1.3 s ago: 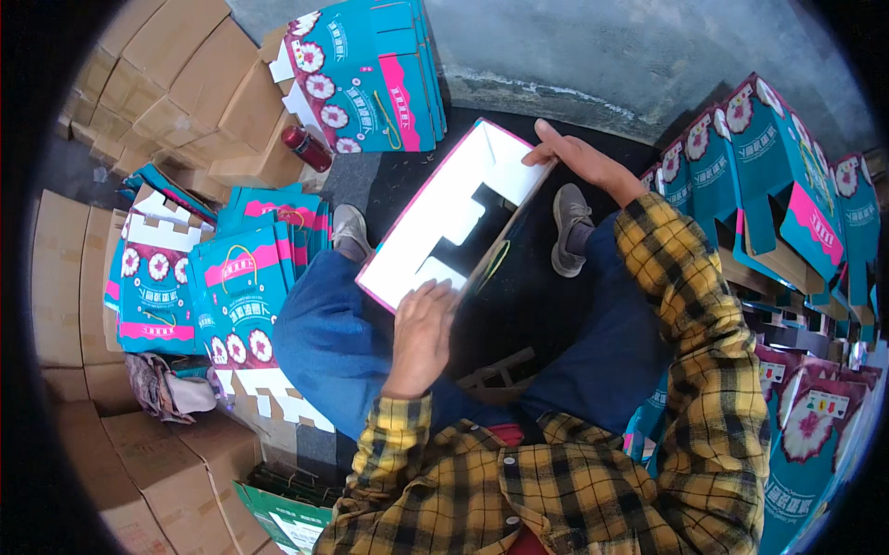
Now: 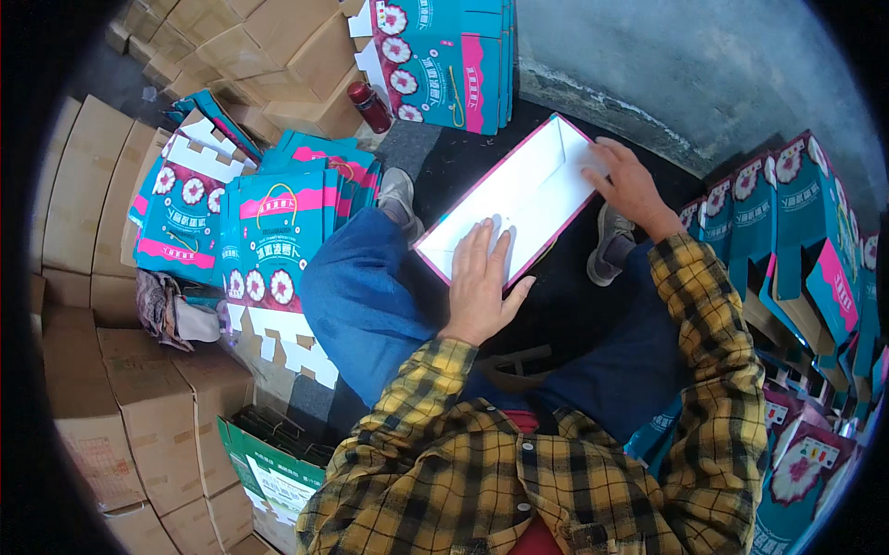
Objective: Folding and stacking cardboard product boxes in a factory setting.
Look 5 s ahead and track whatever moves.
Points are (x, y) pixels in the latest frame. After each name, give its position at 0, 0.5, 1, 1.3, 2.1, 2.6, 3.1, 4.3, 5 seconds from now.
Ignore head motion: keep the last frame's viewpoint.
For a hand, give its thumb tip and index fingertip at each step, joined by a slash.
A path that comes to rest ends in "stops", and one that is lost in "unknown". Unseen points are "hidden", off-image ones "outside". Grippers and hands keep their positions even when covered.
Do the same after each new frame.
teal and pink cardboard gift box: (511, 203) (521, 253) (506, 187) (509, 200) (506, 223) (512, 226) (521, 227) (521, 229) (682, 120)
left hand: (522, 274)/(505, 228) (414, 254)/(446, 260) (400, 234)/(405, 219) (393, 249)/(416, 234) (458, 232)/(446, 230) (433, 235)/(433, 243) (418, 232)/(439, 229) (455, 247)/(451, 244) (549, 182)/(540, 156)
right hand: (585, 170)/(595, 143) (600, 144)/(594, 171) (625, 129)/(589, 143) (621, 157)/(604, 161) (561, 195)/(575, 197) (581, 146)/(588, 161) (580, 205)/(592, 176) (573, 210)/(585, 203) (778, 207)/(822, 188)

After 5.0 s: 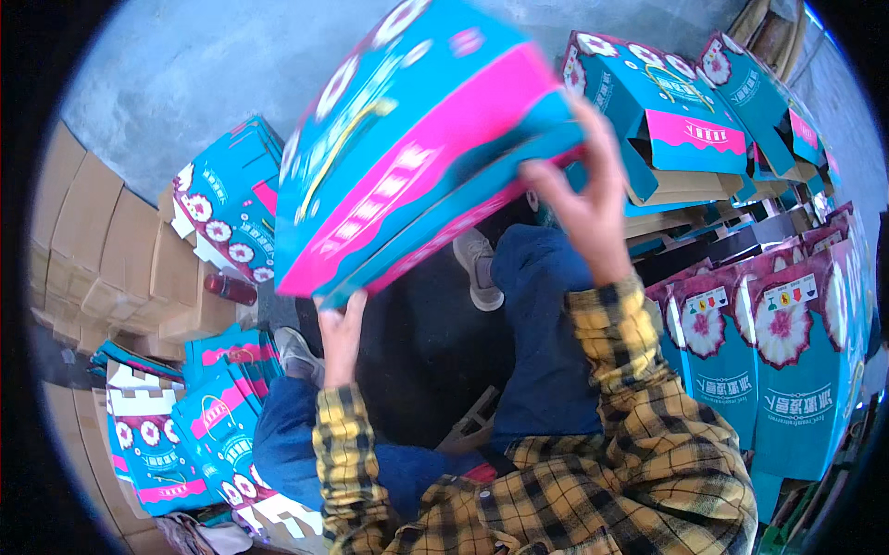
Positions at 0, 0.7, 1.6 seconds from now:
teal and pink cardboard gift box: (417, 153) (694, 93) (647, 54)
left hand: (360, 288)/(341, 271) (631, 115)/(596, 48) (311, 407)/(274, 387)
right hand: (521, 164)/(562, 93) (728, 154)/(733, 150) (710, 159)/(712, 156)

